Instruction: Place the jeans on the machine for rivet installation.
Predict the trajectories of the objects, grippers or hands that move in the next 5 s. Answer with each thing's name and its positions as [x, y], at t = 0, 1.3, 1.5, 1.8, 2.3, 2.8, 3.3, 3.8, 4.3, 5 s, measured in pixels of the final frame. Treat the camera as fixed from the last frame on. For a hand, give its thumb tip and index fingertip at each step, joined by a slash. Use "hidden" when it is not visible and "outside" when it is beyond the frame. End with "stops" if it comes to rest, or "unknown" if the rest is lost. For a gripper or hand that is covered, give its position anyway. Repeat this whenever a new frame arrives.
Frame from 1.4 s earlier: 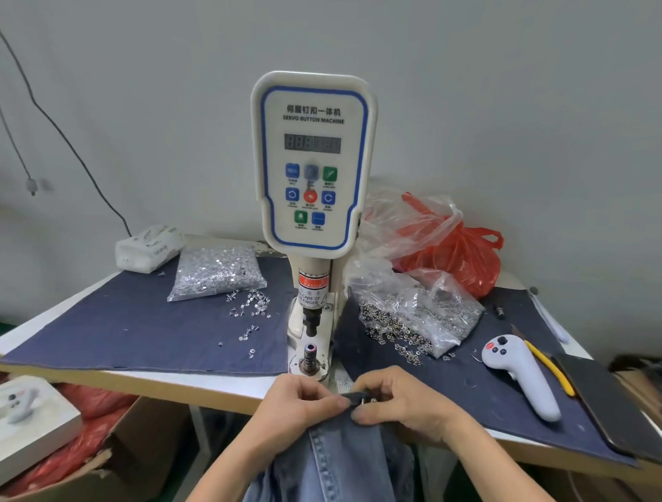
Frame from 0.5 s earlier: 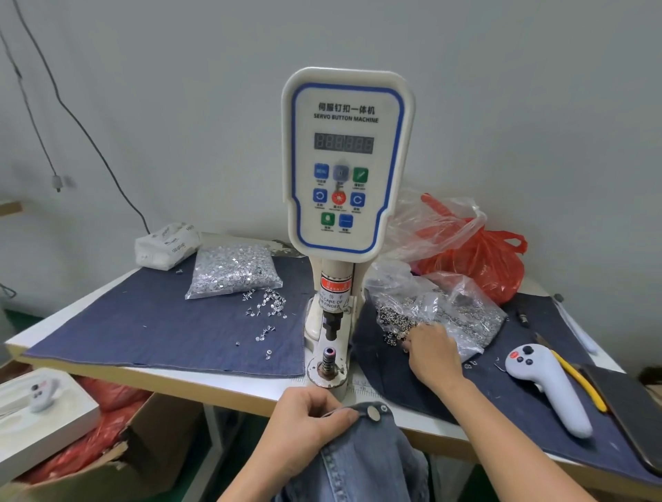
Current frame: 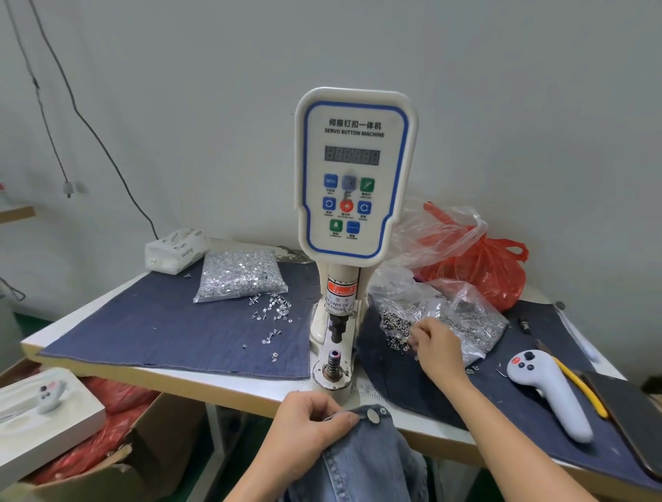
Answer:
blue denim jeans: [364, 464] [361, 473] [362, 474] [362, 475] [356, 475] [362, 449] [357, 443] [357, 444] stops
left hand: [361, 415]/[344, 437] [362, 419]/[351, 438] [362, 420]/[349, 439] [361, 420]/[348, 438] [357, 408]/[351, 426] [358, 387]/[352, 408] [280, 322]/[285, 318] [281, 315]/[281, 316] [292, 331]/[303, 335] [288, 337]/[299, 333]
right hand: [418, 330]/[412, 340] [336, 345]/[336, 344] [336, 347]/[335, 346] [337, 346]/[337, 344] [363, 341]/[363, 337] [354, 387]/[365, 404] [355, 387]/[372, 403] stops

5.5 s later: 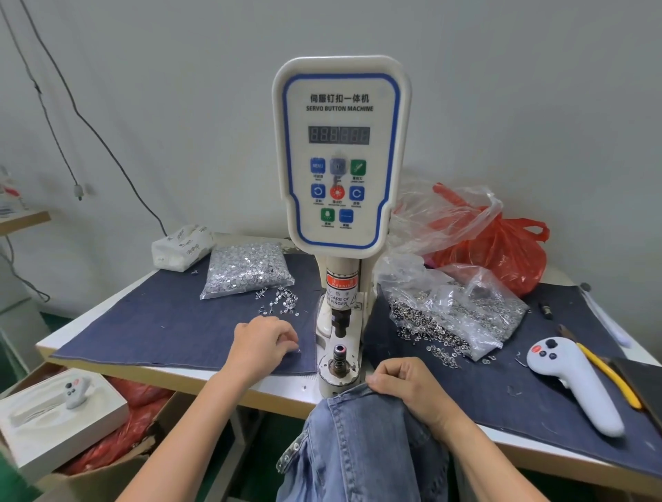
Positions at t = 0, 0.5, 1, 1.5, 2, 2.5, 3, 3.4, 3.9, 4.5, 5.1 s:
blue denim jeans: [364, 448] [365, 451] [366, 453] [365, 452] [366, 454] [365, 455] [366, 456] [373, 456] [351, 433] [347, 414] [348, 418]
left hand: [297, 338]/[297, 343] [301, 345]/[294, 352] [302, 346]/[299, 353] [312, 340]/[314, 349] [341, 339]/[343, 341] [344, 341]/[342, 340] [340, 340]/[342, 341] [361, 386]/[364, 393] [350, 355]/[345, 373] [322, 350]/[320, 358] [311, 355]/[321, 358]
right hand: [366, 381]/[383, 400] [365, 383]/[381, 400] [365, 383]/[381, 399] [365, 382]/[381, 398] [363, 381]/[380, 398] [362, 380]/[381, 398] [364, 380]/[381, 397] [368, 380]/[377, 395] [358, 365]/[363, 385] [349, 342]/[351, 361] [346, 345]/[355, 367]

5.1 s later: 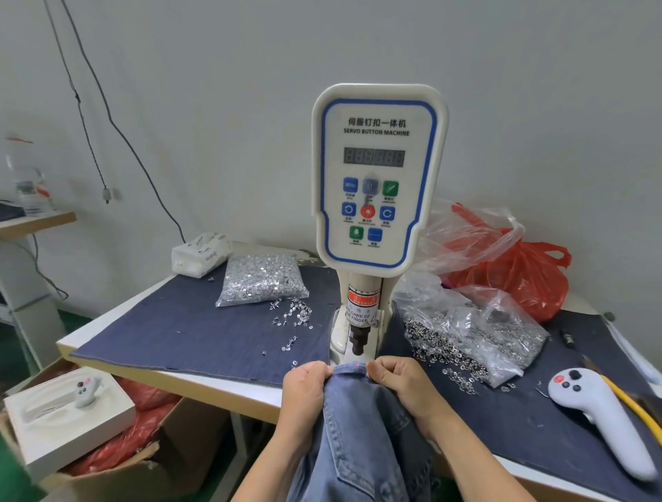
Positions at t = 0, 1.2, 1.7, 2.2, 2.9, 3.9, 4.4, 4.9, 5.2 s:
blue denim jeans: [362, 439] [364, 440] [363, 438] [373, 465] [389, 489] [380, 485] [378, 488] stops
small metal rivet: hidden hidden hidden hidden hidden hidden [380, 351] [359, 356] [358, 354]
left hand: [325, 370]/[336, 374] [329, 369]/[322, 383] [331, 368]/[320, 388] [352, 375]/[353, 396] [389, 403]/[385, 411] [374, 408]/[373, 425] [368, 414]/[368, 428] [364, 414]/[363, 429] [362, 415]/[362, 429]
right hand: [362, 363]/[371, 386] [372, 367]/[373, 384] [372, 367]/[374, 387] [380, 378]/[401, 395] [403, 403]/[409, 414] [448, 357]/[446, 351] [377, 358]/[377, 353] [359, 361]/[360, 357] [360, 357]/[358, 355]

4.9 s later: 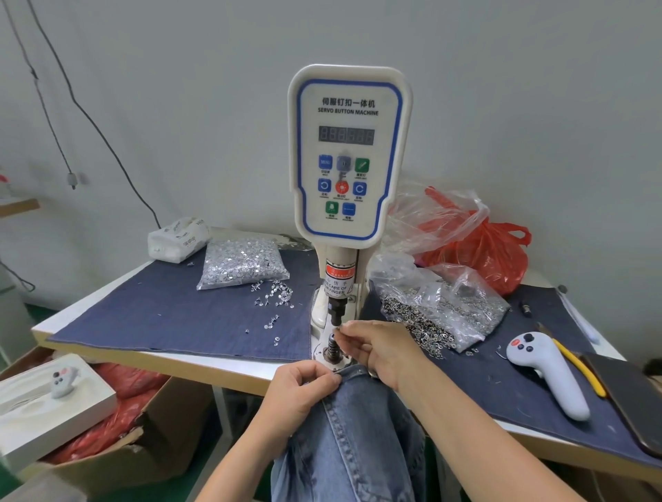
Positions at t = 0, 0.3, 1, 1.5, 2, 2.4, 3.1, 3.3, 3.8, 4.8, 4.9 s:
blue denim jeans: [352, 440] [350, 439] [351, 437] [362, 427] [355, 411] [359, 415] stops
left hand: [342, 378]/[341, 389] [341, 379]/[341, 390] [341, 373]/[342, 384] [353, 360]/[352, 368] [284, 306]/[273, 312] [275, 301]/[275, 304] [289, 327]/[301, 334] [292, 330]/[304, 333] [323, 326]/[326, 327] [338, 330]/[341, 329] [333, 327]/[339, 326]
right hand: [337, 331]/[338, 329] [338, 328]/[336, 327] [362, 325]/[360, 320] [356, 366]/[361, 377] [359, 366]/[366, 375] stops

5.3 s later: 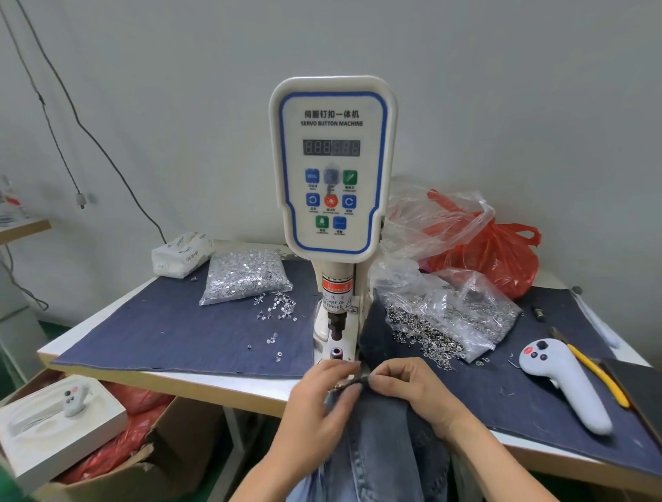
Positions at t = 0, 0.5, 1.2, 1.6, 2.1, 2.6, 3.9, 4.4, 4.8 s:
blue denim jeans: [381, 445] [359, 454] [344, 418] [346, 419] [346, 426] [347, 426] outside outside outside
left hand: [360, 386]/[369, 373] [349, 388]/[331, 397] [324, 356]/[333, 359] [324, 357]/[314, 370] [329, 364]/[322, 370] [324, 362]/[320, 372] [337, 462]/[315, 453] [321, 398]/[323, 441] [376, 454]/[345, 428]
right hand: [365, 381]/[368, 393] [366, 385]/[381, 405] [353, 348]/[356, 369] [353, 349]/[361, 371] [354, 350]/[361, 370] [352, 351]/[353, 372] [354, 420]/[348, 433] [385, 404]/[380, 411] [339, 427]/[350, 396]

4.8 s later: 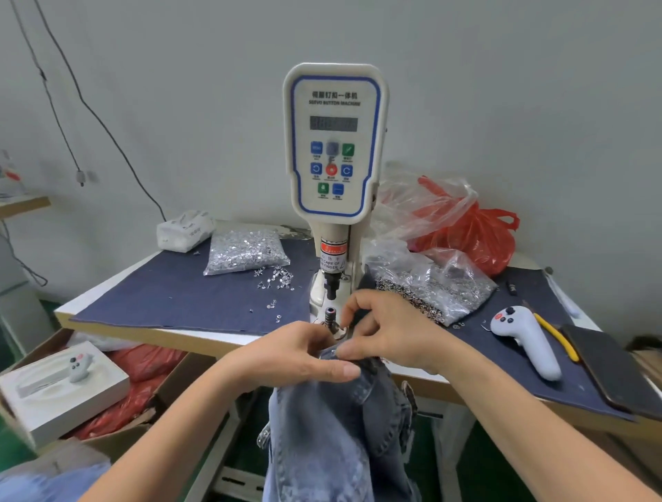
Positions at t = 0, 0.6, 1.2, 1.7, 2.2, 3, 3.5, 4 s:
blue denim jeans: [336, 430] [335, 421] [337, 427] [349, 435] [346, 422] [345, 414] [361, 410] [367, 395]
left hand: [362, 371]/[336, 364] [348, 348]/[341, 345] [319, 347]/[309, 327] [320, 321]/[319, 322] [329, 326]/[315, 311] [323, 338]/[309, 329] [354, 341]/[353, 312] [322, 369]/[321, 342]
right hand: [332, 357]/[342, 332] [342, 338]/[343, 323] [363, 362]/[354, 341] [357, 382]/[358, 367] [364, 366]/[366, 353] [377, 331]/[384, 325] [371, 342]/[374, 335] [443, 306]/[447, 296]

